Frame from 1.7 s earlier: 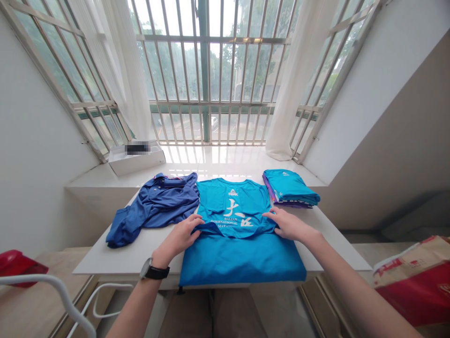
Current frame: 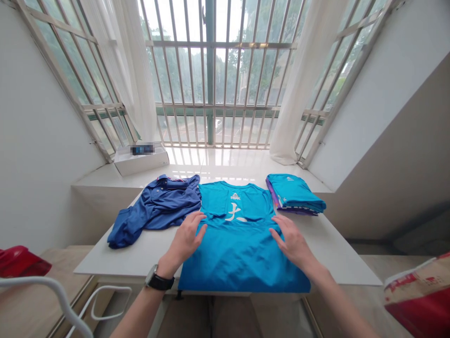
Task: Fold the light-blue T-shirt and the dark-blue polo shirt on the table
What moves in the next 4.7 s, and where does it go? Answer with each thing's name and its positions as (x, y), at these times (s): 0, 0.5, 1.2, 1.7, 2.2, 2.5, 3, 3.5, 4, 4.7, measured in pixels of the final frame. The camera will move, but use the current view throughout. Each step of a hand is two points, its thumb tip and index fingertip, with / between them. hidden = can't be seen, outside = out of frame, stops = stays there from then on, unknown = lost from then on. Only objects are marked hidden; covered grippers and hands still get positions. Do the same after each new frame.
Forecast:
light-blue T-shirt: (240, 237) (240, 239) (240, 238) (241, 247) (244, 273) (245, 244) (242, 238) (242, 240) (231, 243) (233, 229)
left hand: (206, 227)/(208, 219) (219, 247)/(217, 225) (210, 285)/(217, 259) (188, 287)/(204, 274) (177, 306)/(182, 290) (203, 214)/(204, 214) (202, 207)/(203, 206) (221, 234)/(222, 219) (212, 252)/(211, 241) (226, 240)/(225, 222)
right hand: (271, 230)/(271, 219) (266, 238)/(272, 222) (277, 285)/(276, 256) (304, 301)/(289, 282) unknown

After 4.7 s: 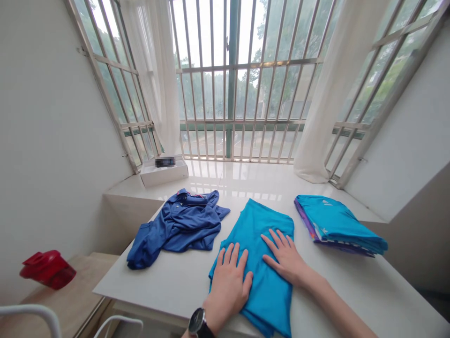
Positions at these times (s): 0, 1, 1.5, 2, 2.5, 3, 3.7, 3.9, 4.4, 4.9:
light-blue T-shirt: (259, 261) (268, 252) (266, 243) (266, 250) (264, 247) stops
left hand: (252, 275)/(249, 251) (270, 255)/(264, 254) (264, 252)/(263, 254) (284, 321)/(279, 284) (264, 302)/(278, 287) (267, 277)/(270, 275) (265, 265)/(268, 266) (261, 276)/(270, 269) (252, 261)/(255, 263) (254, 254)/(256, 256)
right hand: (262, 256)/(261, 237) (272, 231)/(269, 225) (268, 233)/(264, 228) (269, 233)/(265, 229) (272, 229)/(270, 230) (274, 228)/(272, 231) (280, 284)/(274, 265) (288, 278)/(280, 268) (289, 277)/(283, 268) (288, 271)/(282, 266)

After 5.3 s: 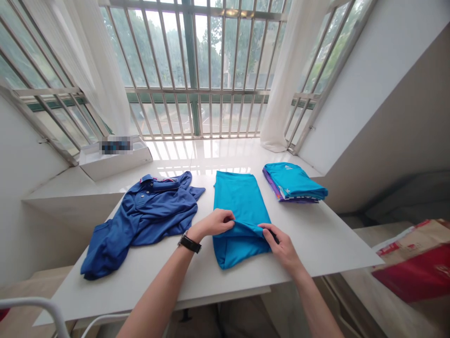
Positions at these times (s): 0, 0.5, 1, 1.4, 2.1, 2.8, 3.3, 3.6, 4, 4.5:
left hand: (233, 223)/(234, 226) (237, 231)/(235, 231) (233, 238)/(234, 234) (232, 232)/(233, 231) (221, 235)/(227, 236) (224, 217)/(228, 217) (229, 211)/(232, 207) (227, 210)/(230, 207) (237, 251)/(235, 241) (223, 260)/(230, 258)
right hand: (262, 231)/(258, 227) (258, 236)/(253, 231) (272, 227)/(267, 227) (257, 241)/(252, 231) (265, 239)/(258, 238) (238, 231)/(234, 224) (232, 218)/(230, 216) (232, 213)/(235, 220) (234, 212)/(235, 219) (233, 216)/(234, 220)

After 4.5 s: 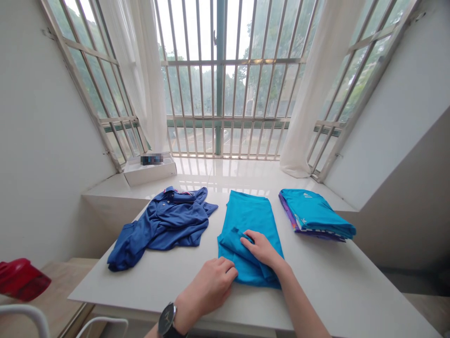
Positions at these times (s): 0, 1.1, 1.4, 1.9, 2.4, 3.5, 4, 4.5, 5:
left hand: (226, 282)/(234, 282) (240, 272)/(235, 269) (237, 256)/(227, 263) (228, 254)/(226, 252) (223, 267)/(231, 267) (254, 284)/(255, 268) (260, 279)/(259, 265) (260, 265)/(257, 263) (261, 268)/(258, 263)
right hand: (242, 237)/(243, 242) (243, 234)/(242, 238) (243, 234)/(243, 239) (239, 250)/(238, 247) (264, 257)/(261, 253) (267, 279)/(264, 267) (267, 280)/(263, 265) (275, 281)/(264, 263) (272, 277)/(263, 265)

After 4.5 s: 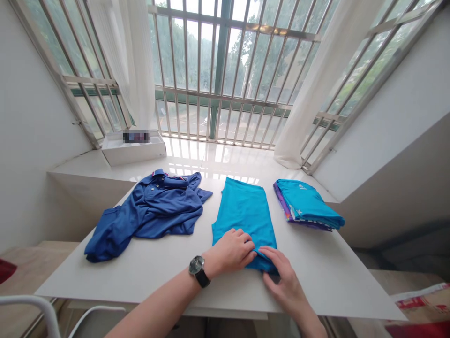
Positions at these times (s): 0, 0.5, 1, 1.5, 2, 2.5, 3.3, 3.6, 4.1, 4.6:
left hand: (256, 255)/(252, 252) (257, 258)/(253, 252) (257, 260)/(254, 252) (257, 267)/(254, 251) (257, 265)/(254, 251) (257, 265)/(253, 251) (256, 264)/(254, 251) stops
right hand: (268, 269)/(259, 253) (266, 265)/(258, 253) (272, 268)/(259, 257) (278, 268)/(264, 254) (263, 267)/(260, 256) stops

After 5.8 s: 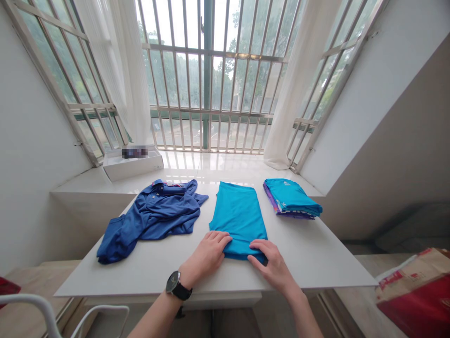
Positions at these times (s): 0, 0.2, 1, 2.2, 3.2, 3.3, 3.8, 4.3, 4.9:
light-blue T-shirt: (238, 220) (238, 220) (238, 220) (238, 219) (238, 220) (238, 219) (240, 230) (241, 238) (248, 241)
left hand: (221, 251)/(234, 241) (222, 252)/(234, 240) (229, 257)/(235, 240) (229, 257)/(235, 240) (221, 247)/(233, 243) (222, 248)/(233, 243) (223, 262)/(227, 251) (233, 249)/(228, 239) (239, 236)/(232, 230)
right hand: (250, 255)/(249, 248) (250, 255)/(249, 248) (250, 255)/(249, 248) (251, 255)/(249, 248) (253, 252)/(248, 251) (252, 252)/(249, 250) (242, 279)/(241, 268) (240, 266)/(238, 257) (261, 250)/(262, 254)

